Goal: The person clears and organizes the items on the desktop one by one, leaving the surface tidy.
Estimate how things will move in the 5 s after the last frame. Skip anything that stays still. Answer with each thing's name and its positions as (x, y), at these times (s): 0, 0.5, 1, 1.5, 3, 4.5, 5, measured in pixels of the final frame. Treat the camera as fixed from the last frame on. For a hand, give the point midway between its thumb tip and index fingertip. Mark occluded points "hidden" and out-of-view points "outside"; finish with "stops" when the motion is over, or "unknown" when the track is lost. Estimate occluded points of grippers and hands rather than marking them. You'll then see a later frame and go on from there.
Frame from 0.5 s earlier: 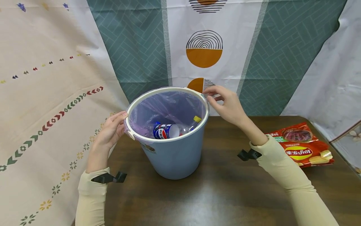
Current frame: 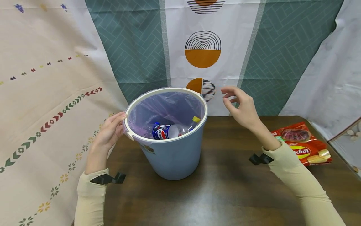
red Lay's chip bag: (299, 145) (299, 145) (299, 145) (299, 145) (299, 145) (289, 139) (272, 131)
right hand: (224, 95) (237, 98) (245, 111) (256, 117) unknown

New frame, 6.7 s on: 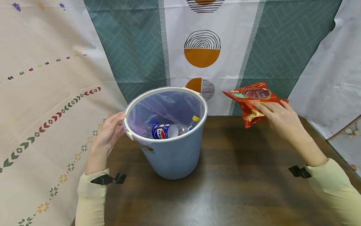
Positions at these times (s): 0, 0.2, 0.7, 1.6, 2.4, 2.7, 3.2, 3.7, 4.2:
red Lay's chip bag: (254, 102) (251, 96) (243, 87) (216, 89) (176, 101) (169, 108) (169, 110) (172, 109) (172, 111)
right hand: (259, 111) (256, 107) (249, 98) (225, 98) (188, 106) (182, 106) (187, 104) (189, 106) (188, 108)

